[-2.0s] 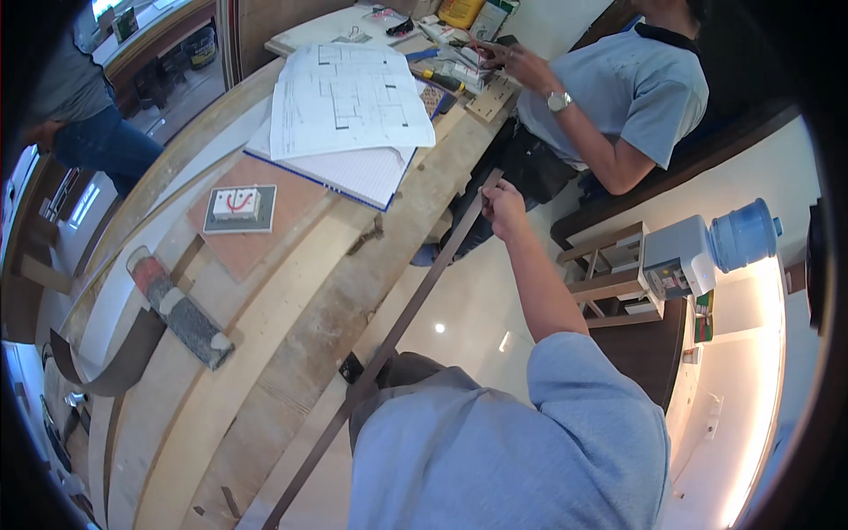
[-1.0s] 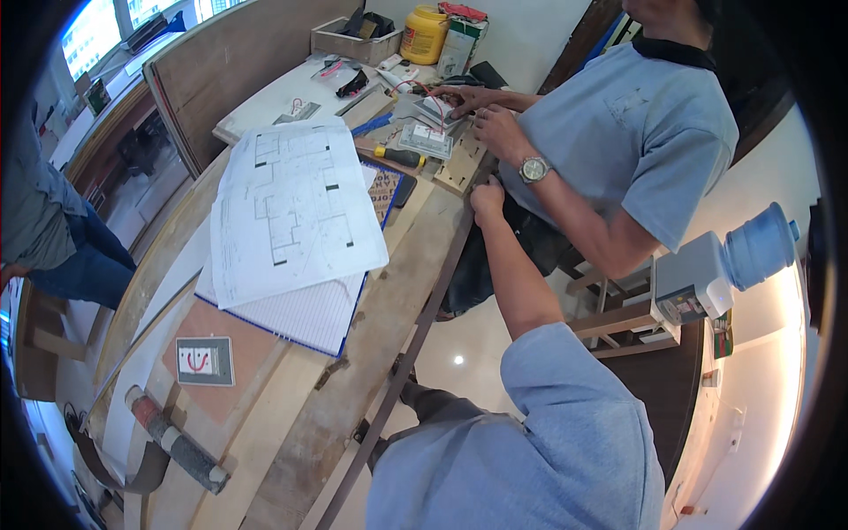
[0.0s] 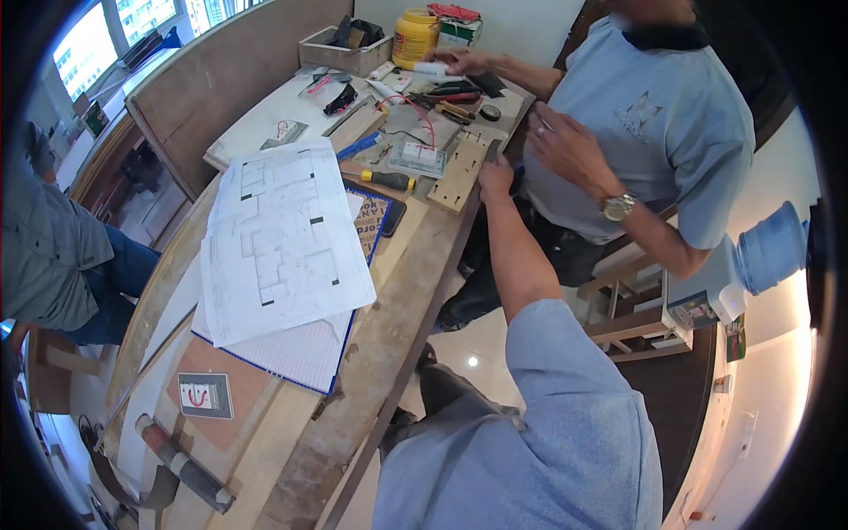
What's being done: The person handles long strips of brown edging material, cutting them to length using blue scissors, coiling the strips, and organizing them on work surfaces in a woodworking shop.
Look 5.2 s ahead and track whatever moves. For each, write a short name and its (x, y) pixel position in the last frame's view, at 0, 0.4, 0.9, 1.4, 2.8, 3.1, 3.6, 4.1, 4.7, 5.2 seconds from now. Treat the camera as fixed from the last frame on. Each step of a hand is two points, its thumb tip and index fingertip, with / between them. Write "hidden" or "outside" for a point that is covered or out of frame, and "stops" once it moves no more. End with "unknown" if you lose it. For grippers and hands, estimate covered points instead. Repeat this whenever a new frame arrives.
long brown edging strip: (411, 364) (434, 334) (447, 286) (442, 279) (394, 360) (372, 401) outside outside outside outside
left hand: outside (344, 526)/(343, 525) (371, 469)/(369, 472) (384, 432)/(383, 437) (373, 406)/(354, 432) (364, 411)/(345, 428) outside outside outside outside
right hand: (485, 163)/(494, 152) (506, 138)/(513, 133) (519, 110)/(525, 107) (513, 114)/(517, 113) (439, 331)/(408, 311) (406, 400)/(368, 391) (400, 376)/(369, 380) (419, 368)/(375, 376) (375, 452)/(356, 430) outside

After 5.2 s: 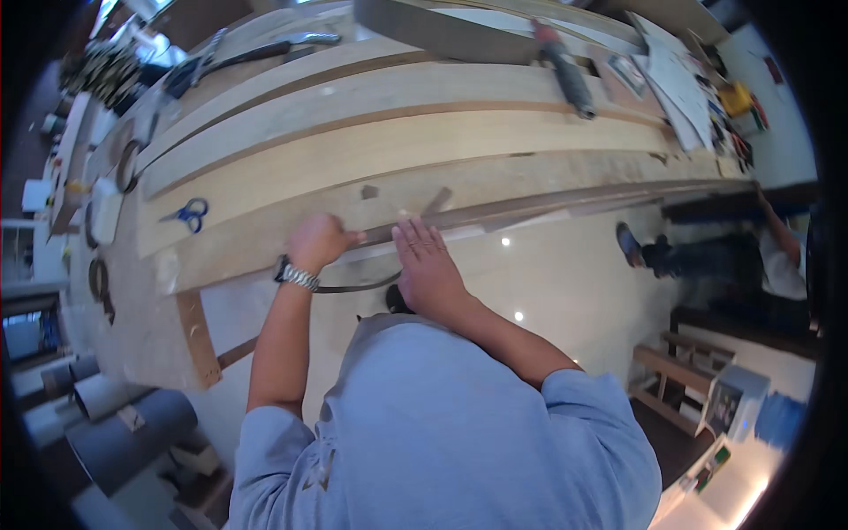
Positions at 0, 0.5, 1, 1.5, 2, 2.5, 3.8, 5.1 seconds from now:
long brown edging strip: (510, 208) (339, 249) (259, 266) (260, 260) (260, 257) (245, 268) (257, 422) (98, 359)
left hand: (363, 237)/(335, 242) (225, 295)/(219, 302) (166, 296)/(164, 302) (168, 288)/(165, 289) (167, 289)/(166, 288) (150, 325)/(145, 332) (114, 404)/(119, 400) (148, 381)/(156, 382)
right hand: (415, 271)/(406, 229) (403, 260)/(384, 226) (404, 238)/(409, 211) (405, 229)/(421, 207) (411, 220)/(430, 198) (402, 214)/(420, 194) (587, 347)/(602, 325) (98, 421)/(92, 412)

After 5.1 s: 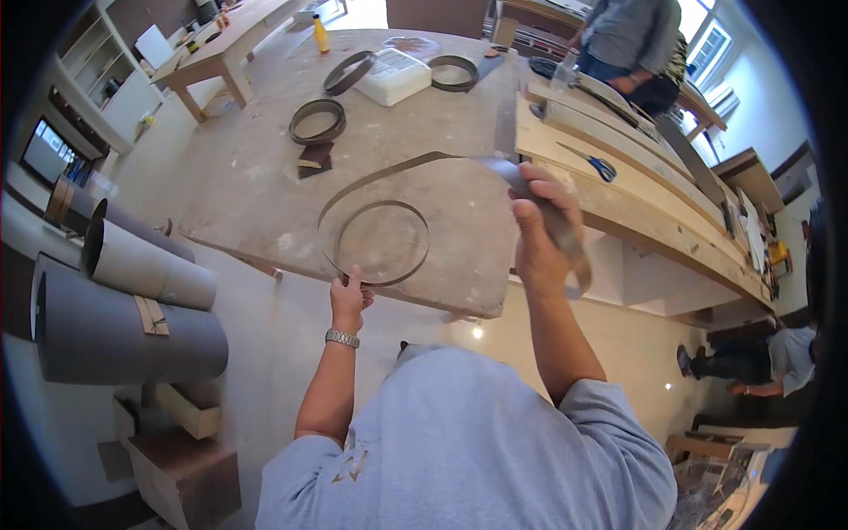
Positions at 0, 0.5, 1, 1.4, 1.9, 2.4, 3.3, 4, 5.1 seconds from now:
long brown edging strip: (431, 158) (481, 189) (462, 255) (450, 259) (484, 240) (511, 219) (413, 252) (381, 232) (402, 222)
coiled brown edging roll: (318, 122) (318, 122) (318, 122) (318, 122) (318, 122) (318, 122) (318, 122) (318, 122) (311, 103)
left hand: (355, 265)/(358, 276) (438, 247)/(443, 266) (475, 216)/(477, 219) (449, 187)/(456, 192) (368, 351)/(367, 349) (239, 359)/(235, 348) (153, 225)/(157, 217) (300, 213)/(287, 197) (305, 126)/(306, 121)
right hand: (522, 208)/(541, 186) (498, 253)/(514, 239) (480, 335)/(486, 301) (440, 346)/(458, 335) (461, 275)/(494, 261) (514, 295)/(525, 287) (502, 311)/(502, 304) (419, 303)/(423, 313) (484, 307)/(486, 308)

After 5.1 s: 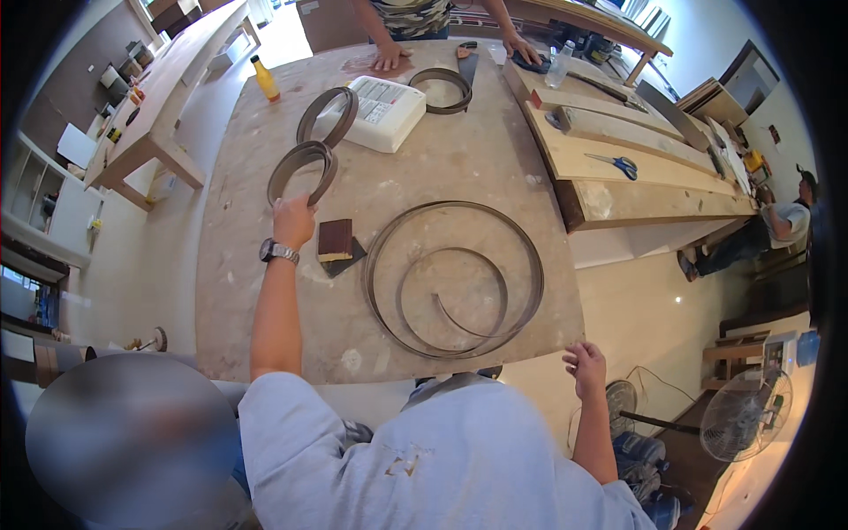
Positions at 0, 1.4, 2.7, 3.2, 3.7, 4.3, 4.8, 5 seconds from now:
coiled brown edging roll: (302, 176) (410, 131) (500, 187) (478, 259) (422, 232) (415, 271) (480, 278) (547, 313)
left hand: (311, 211)/(307, 203) (385, 167)/(383, 160) (433, 227)/(448, 210) (433, 275)/(443, 263) (409, 262)/(418, 257) (416, 268)/(429, 257) (460, 290)/(466, 279) (499, 323)/(508, 318)
right hand: (573, 345)/(571, 343) (549, 299)/(544, 297) (568, 238)/(539, 232) (527, 306)/(516, 284) (581, 287)/(585, 266) (589, 349)/(601, 333) (676, 378)/(691, 353) (740, 419)/(756, 395)

